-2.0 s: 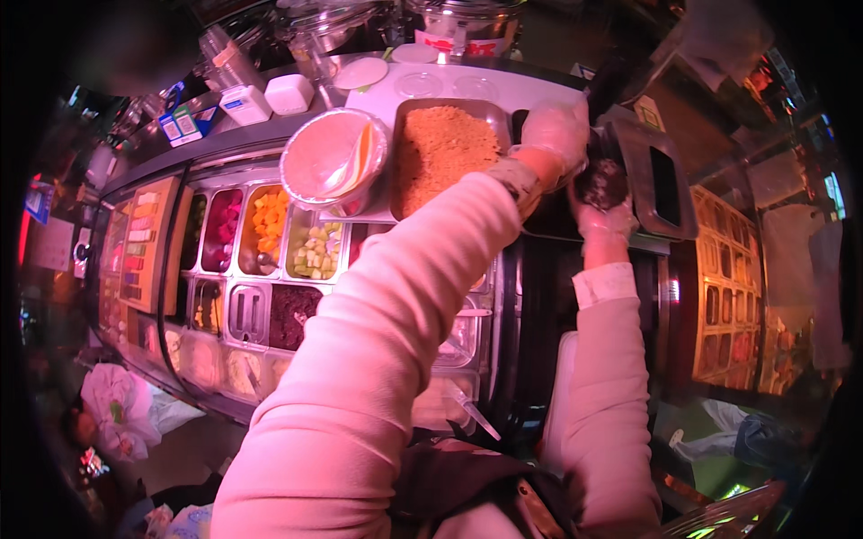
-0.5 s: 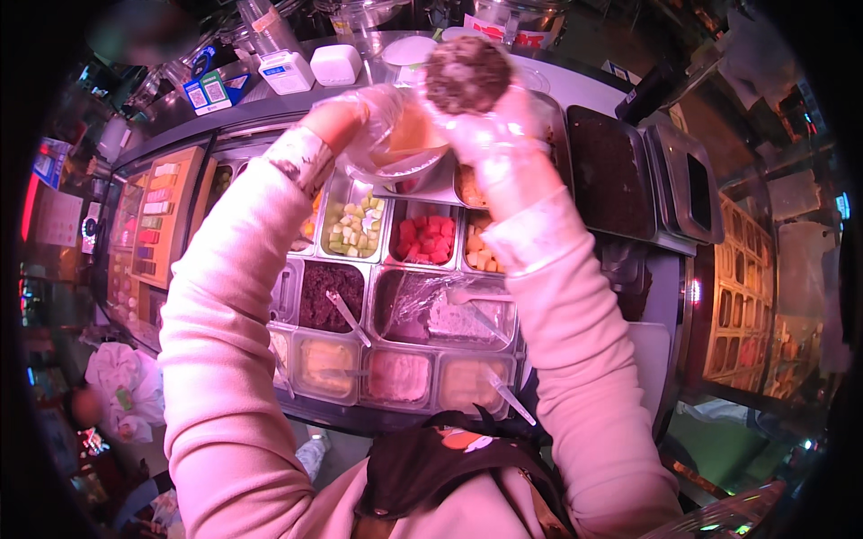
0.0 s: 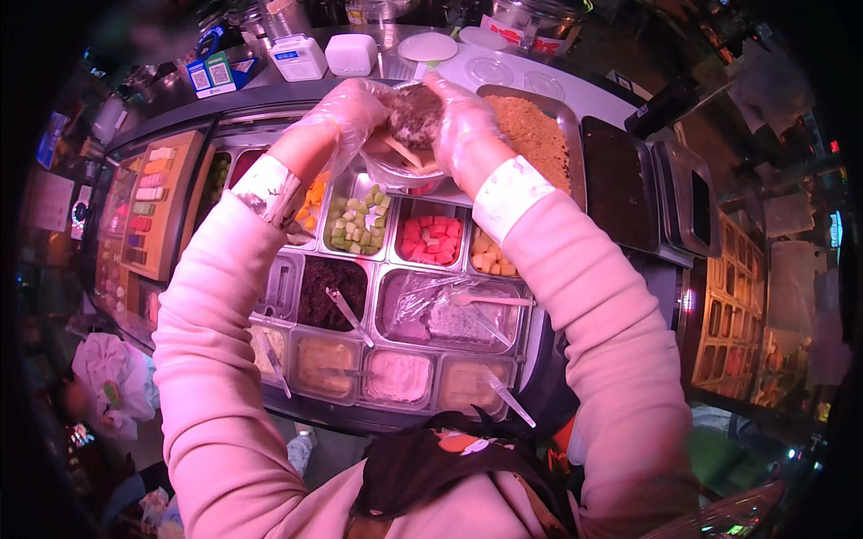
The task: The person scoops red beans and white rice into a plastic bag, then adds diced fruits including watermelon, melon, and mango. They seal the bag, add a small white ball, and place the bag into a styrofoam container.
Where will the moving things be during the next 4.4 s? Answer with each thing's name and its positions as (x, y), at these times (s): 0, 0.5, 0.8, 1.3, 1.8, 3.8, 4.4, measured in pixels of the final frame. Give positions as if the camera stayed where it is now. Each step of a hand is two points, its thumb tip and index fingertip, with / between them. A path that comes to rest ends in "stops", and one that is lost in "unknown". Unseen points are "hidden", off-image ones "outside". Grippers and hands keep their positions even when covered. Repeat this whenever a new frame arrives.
dark crumb-coated dessert ball: (414, 115) (410, 141) (419, 138) (419, 138) (419, 138) hidden hidden
round foil bowl: (407, 146) (411, 146) (420, 132) (421, 129) (419, 130) (424, 123) (424, 123)
crumpled clear plastic glove: hidden hidden hidden hidden hidden (254, 511) (214, 498)
left hand: (393, 115)/(408, 108) (393, 118)/(401, 107) (356, 93)/(356, 90) (354, 117)/(352, 119) (370, 118)/(354, 139) (220, 515)/(202, 479) (182, 510)/(176, 497)
right hand: (426, 74)/(420, 86) (408, 105)/(414, 109) (425, 88)/(428, 83) (451, 90)/(462, 90) (431, 101)/(446, 96) (316, 459)/(301, 475) (308, 511)/(311, 503)

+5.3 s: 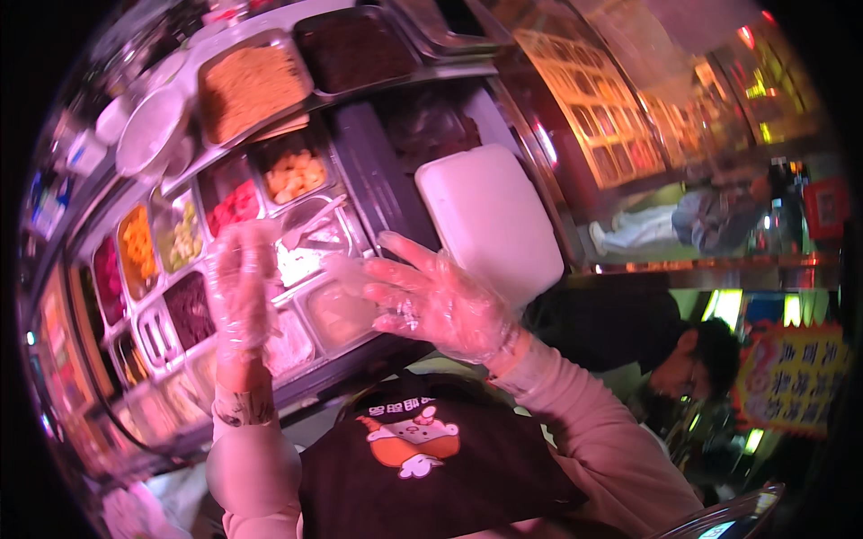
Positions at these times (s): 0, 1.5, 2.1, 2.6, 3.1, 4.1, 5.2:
metal tray of golden crumbs: (251, 89) (251, 89) (251, 89) (244, 80) (237, 75) (246, 91) (246, 91)
brown paper sleeve with red logo: (280, 129) (280, 129) (280, 129) (262, 129) (261, 126) (449, 14) hidden
crumpled clear plastic glove: hidden (413, 159) (410, 132) (438, 119) stops
left hand: (252, 230)/(268, 234) (471, 276)/(471, 197) (409, 170)/(410, 149) (227, 135)/(224, 129) (210, 122)/(202, 117) (308, 232)/(298, 183) (498, 321)/(487, 322)
right hand: (440, 257)/(379, 244) (482, 220)/(477, 215) (426, 116)/(426, 99) (289, 119)/(290, 118) (292, 119)/(299, 121) (483, 37)/(481, 21) (502, 242)/(501, 235)

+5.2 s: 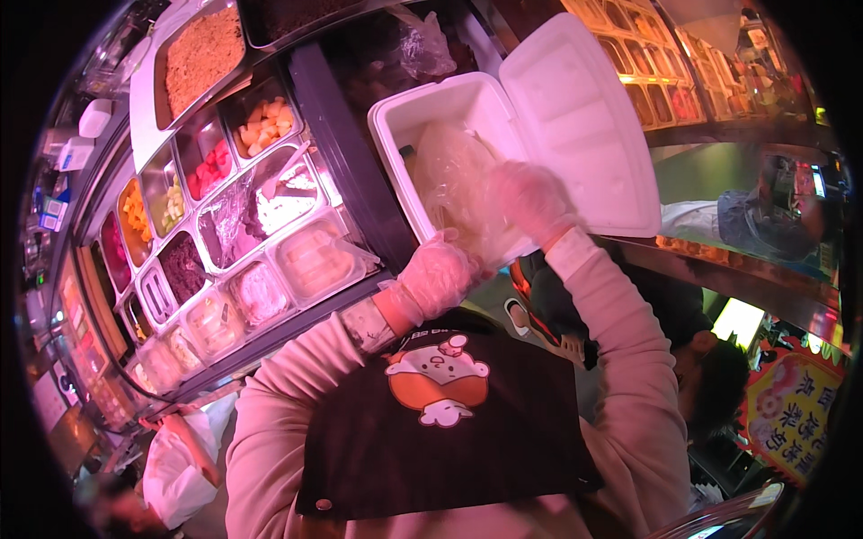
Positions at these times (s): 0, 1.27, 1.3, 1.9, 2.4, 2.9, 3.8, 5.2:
clear plastic bag of pale wrappers: (461, 182) (466, 174) (465, 171) (494, 177) (479, 186) (474, 193) (476, 192) (450, 182)
left hand: (483, 276)/(470, 276) (473, 213)/(473, 208) (478, 208)/(477, 206) (506, 198)/(506, 164) (505, 191)/(492, 173) (443, 184)/(442, 161) (480, 185)/(483, 167) (463, 176)/(460, 157)
right hand: (499, 184)/(499, 176) (443, 192)/(436, 185) (443, 192)/(436, 184) (501, 167)/(492, 161) (500, 157)/(489, 148) (485, 148)/(466, 134) (477, 151)/(472, 138) (440, 150)/(444, 136)

